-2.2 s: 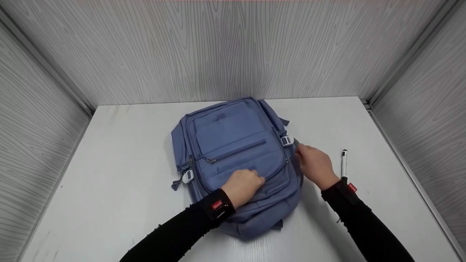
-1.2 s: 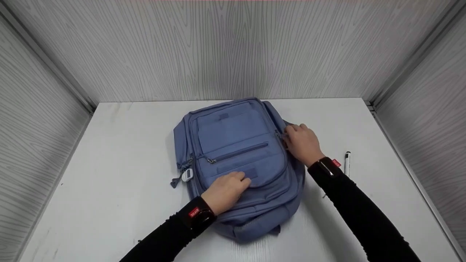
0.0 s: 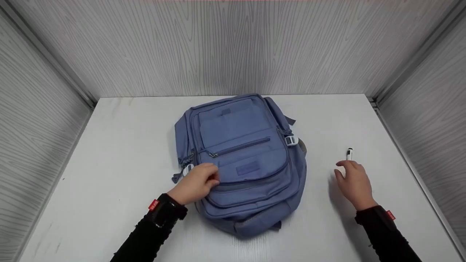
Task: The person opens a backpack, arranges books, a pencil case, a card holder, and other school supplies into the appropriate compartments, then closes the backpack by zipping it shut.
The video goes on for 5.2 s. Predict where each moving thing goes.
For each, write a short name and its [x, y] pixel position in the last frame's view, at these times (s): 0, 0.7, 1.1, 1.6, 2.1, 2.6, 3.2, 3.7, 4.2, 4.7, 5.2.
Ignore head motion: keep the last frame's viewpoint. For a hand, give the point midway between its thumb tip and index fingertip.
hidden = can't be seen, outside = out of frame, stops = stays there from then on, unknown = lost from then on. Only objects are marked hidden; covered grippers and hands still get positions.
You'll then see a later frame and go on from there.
white marker with black cap: [349, 157] [349, 167] [342, 157] [277, 161] [247, 148] [247, 150] hidden hidden hidden hidden hidden

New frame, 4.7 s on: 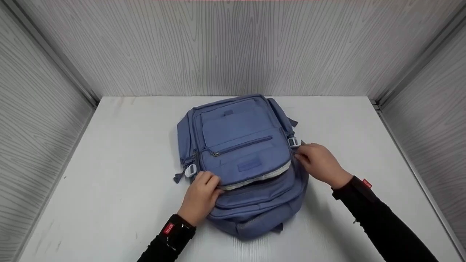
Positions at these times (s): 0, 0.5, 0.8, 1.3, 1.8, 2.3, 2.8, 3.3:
left hand: [219, 183] [218, 181] [218, 181] [220, 184] [249, 195] [243, 196] [204, 191] [188, 161]
right hand: [294, 155] [283, 178] [260, 188] [247, 194] [268, 175] [270, 175] stops

